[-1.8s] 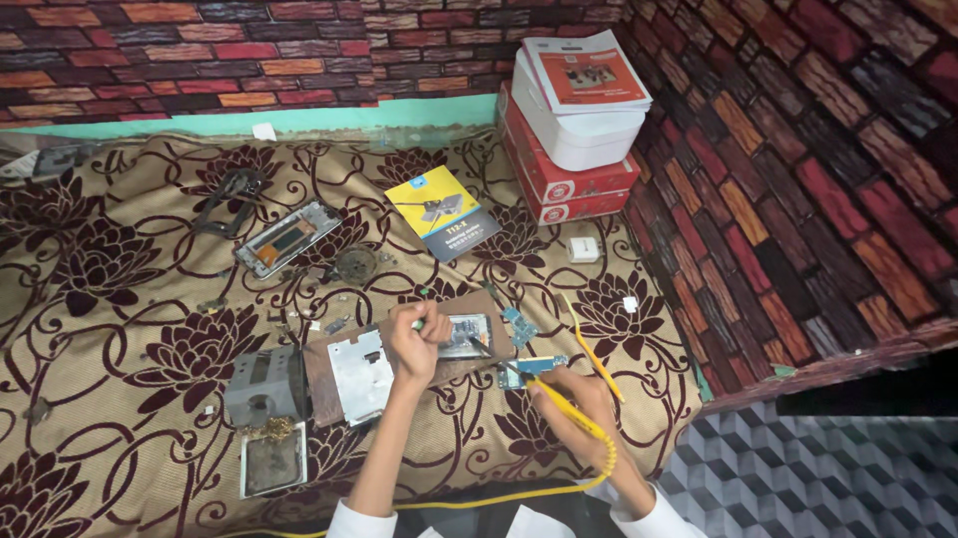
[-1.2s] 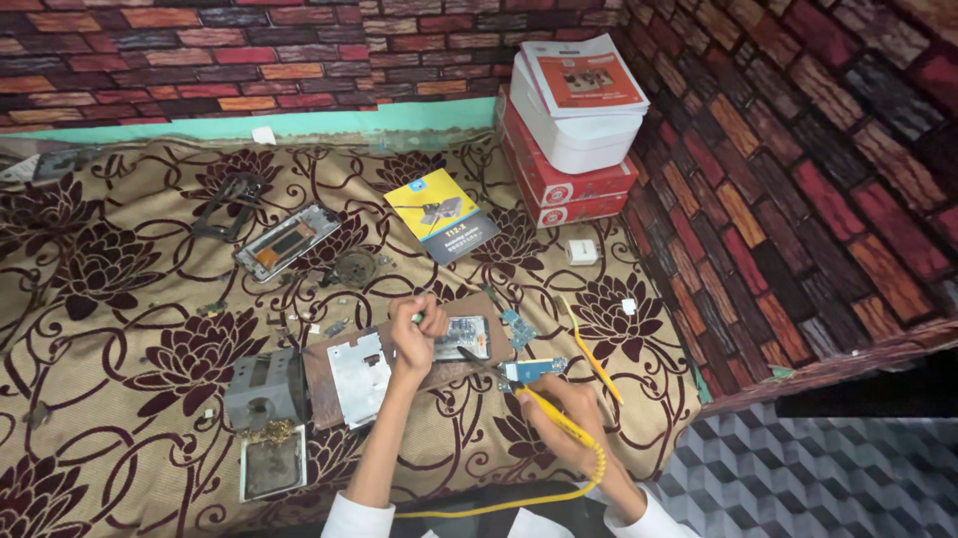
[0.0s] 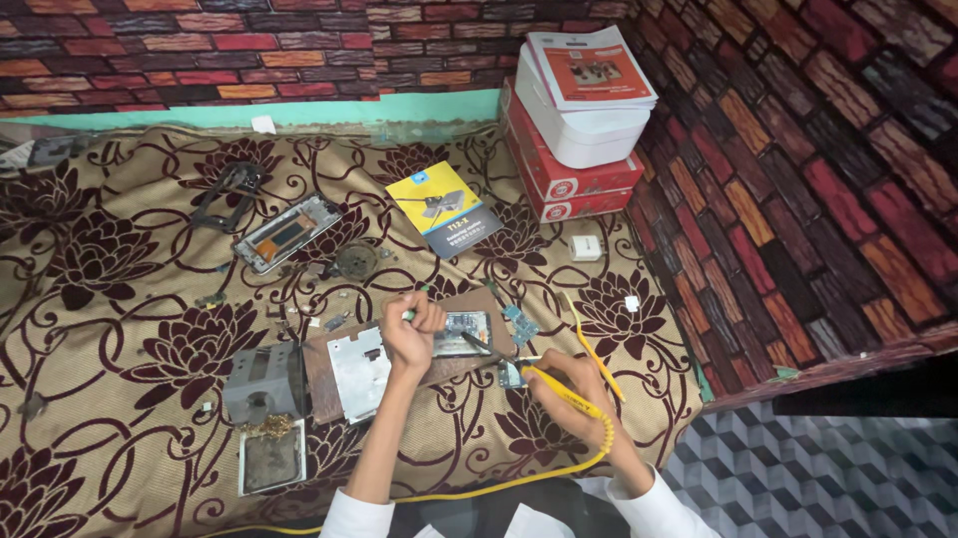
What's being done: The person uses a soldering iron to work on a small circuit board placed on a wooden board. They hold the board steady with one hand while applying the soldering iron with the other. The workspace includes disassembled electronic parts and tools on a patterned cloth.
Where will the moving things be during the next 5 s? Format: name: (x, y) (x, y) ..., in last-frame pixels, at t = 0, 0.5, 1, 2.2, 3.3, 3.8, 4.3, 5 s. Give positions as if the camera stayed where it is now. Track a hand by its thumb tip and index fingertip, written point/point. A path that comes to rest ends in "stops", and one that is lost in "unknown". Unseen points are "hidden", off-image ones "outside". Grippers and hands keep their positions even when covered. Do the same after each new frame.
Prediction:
yellow soldering iron: (536, 374) (536, 355) (538, 345) (549, 338) (539, 372) (542, 349) (541, 351) (535, 352)
left hand: (406, 298)/(412, 323) (416, 296)/(416, 323) (415, 297)/(419, 323) (419, 297)/(422, 322) (419, 295)/(421, 321) (420, 299)/(420, 324) stops
right hand: (527, 380)/(535, 385) (535, 355)/(541, 371) (533, 354)/(536, 361) (548, 353)/(546, 336) (537, 379)/(540, 379) (547, 347)/(545, 358) (541, 353)/(545, 362) (530, 354)/(538, 361)

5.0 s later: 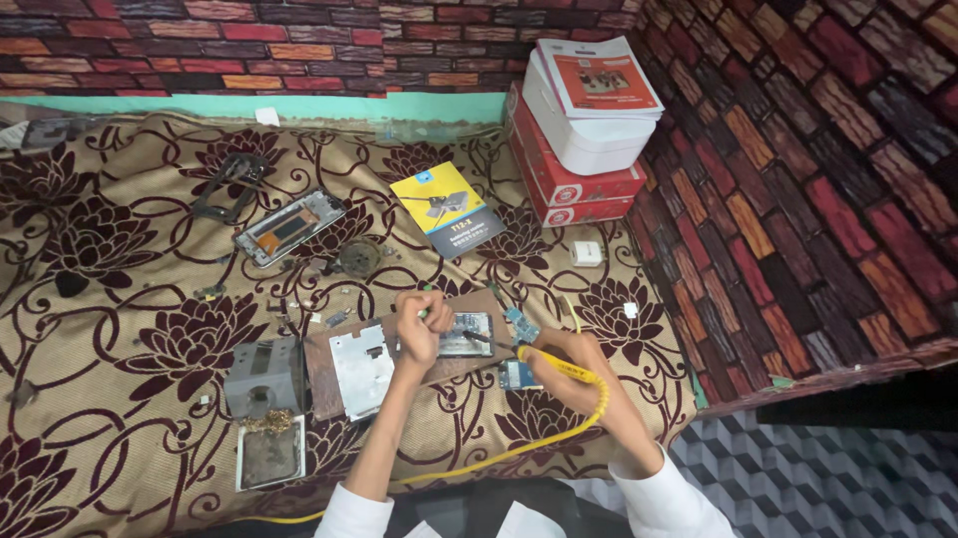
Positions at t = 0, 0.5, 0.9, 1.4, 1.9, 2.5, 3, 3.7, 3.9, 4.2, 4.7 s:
right hand: (528, 357)/(535, 363) (538, 335)/(535, 355) (531, 352)/(535, 361) (524, 360)/(532, 372) (539, 337)/(537, 358) (528, 348)/(529, 361) (528, 357)/(536, 376) (530, 341)/(533, 357) (544, 329)/(534, 346) (531, 345)/(534, 359) (535, 344)/(530, 360)

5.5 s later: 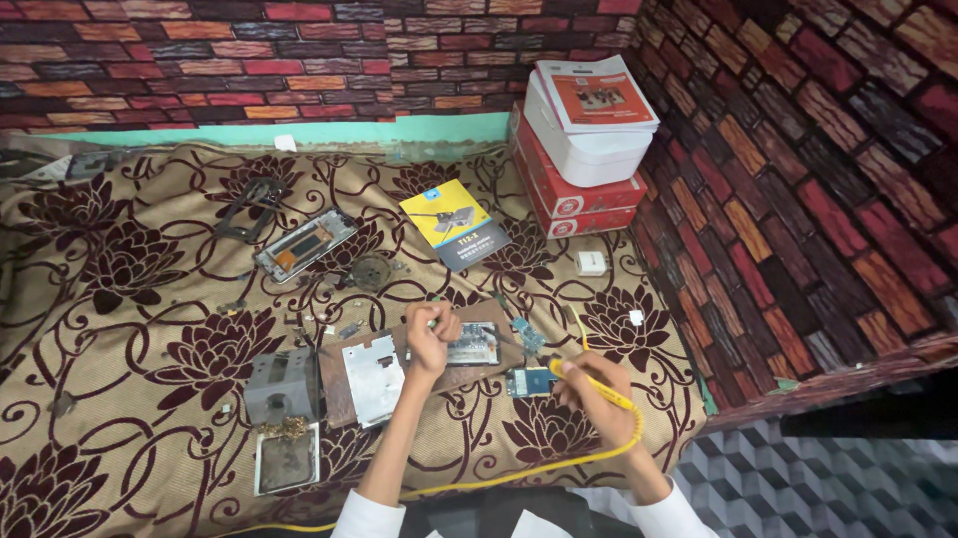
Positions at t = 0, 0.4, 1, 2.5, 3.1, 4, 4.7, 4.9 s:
right hand: (562, 361)/(552, 370) (548, 382)/(544, 381) (543, 372)/(549, 383) (564, 372)/(557, 356) (562, 378)/(555, 384) (557, 359)/(551, 371) (568, 388)/(562, 389) (566, 386)/(557, 382)

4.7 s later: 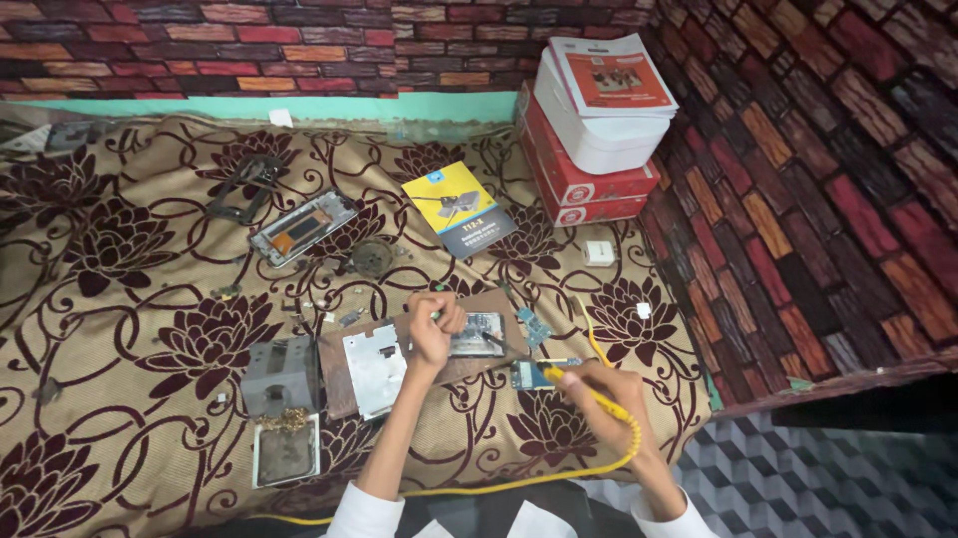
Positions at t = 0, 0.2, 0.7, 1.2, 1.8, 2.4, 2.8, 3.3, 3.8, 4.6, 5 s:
yellow soldering iron: (560, 377) (556, 374) (549, 377) (550, 361) (547, 360) (551, 352) (543, 369) (554, 361) stops
right hand: (570, 379)/(563, 379) (568, 377)/(559, 373) (555, 378)/(550, 381) (560, 359)/(563, 377) (552, 367)/(554, 370) (560, 344)/(551, 359) (543, 372)/(547, 379) (562, 356)/(557, 367) (557, 356)/(554, 367) (549, 366)/(552, 378) (554, 357)/(551, 371)

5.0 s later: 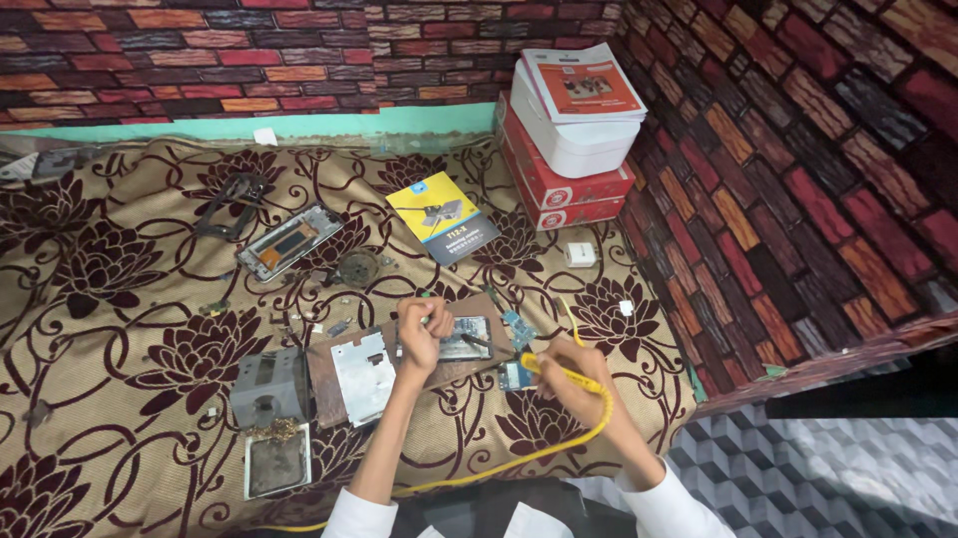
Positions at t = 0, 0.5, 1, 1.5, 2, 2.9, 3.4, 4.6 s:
yellow soldering iron: (537, 365) (570, 363) (551, 381) (540, 386) (540, 380) (526, 357) (520, 351) (520, 380)
thin green-handled tool: (424, 320) (412, 318) (391, 327) (402, 319) (400, 326) (393, 335) (392, 330) (405, 309)
left hand: (426, 302)/(426, 328) (413, 301)/(415, 327) (390, 313)/(394, 335) (402, 305)/(406, 326) (399, 311)/(403, 334) (388, 321)/(396, 341) (388, 316)/(397, 337) (402, 292)/(405, 315)
right hand: (543, 359)/(541, 373) (579, 366)/(571, 368) (560, 383)/(550, 385) (546, 389)/(540, 389) (551, 380)/(542, 383) (528, 358)/(523, 355) (525, 351)/(517, 345) (527, 386)/(520, 382)

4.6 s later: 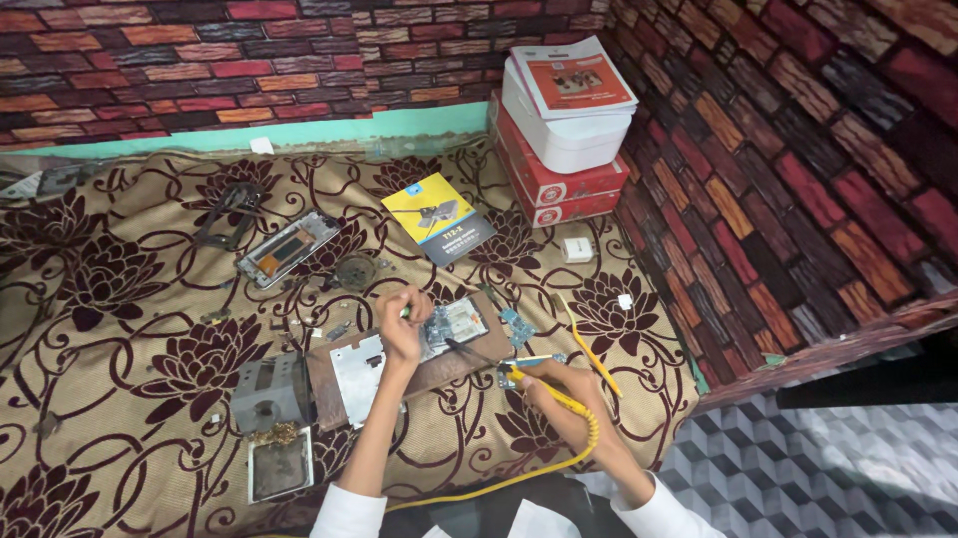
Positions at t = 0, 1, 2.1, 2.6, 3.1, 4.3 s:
yellow soldering iron: (522, 378) (523, 365) (526, 369) (519, 347) (519, 345) (506, 325)
left hand: (402, 294)/(407, 317) (396, 316)/(402, 336) (389, 305)/(396, 328) (397, 304)/(402, 326) (394, 308)/(401, 331) (404, 307)/(407, 329)
right hand: (529, 384)/(522, 380) (527, 370)/(522, 363) (532, 375)/(525, 368) (523, 347)/(516, 349) (524, 343)/(523, 353) (506, 329)/(511, 331)

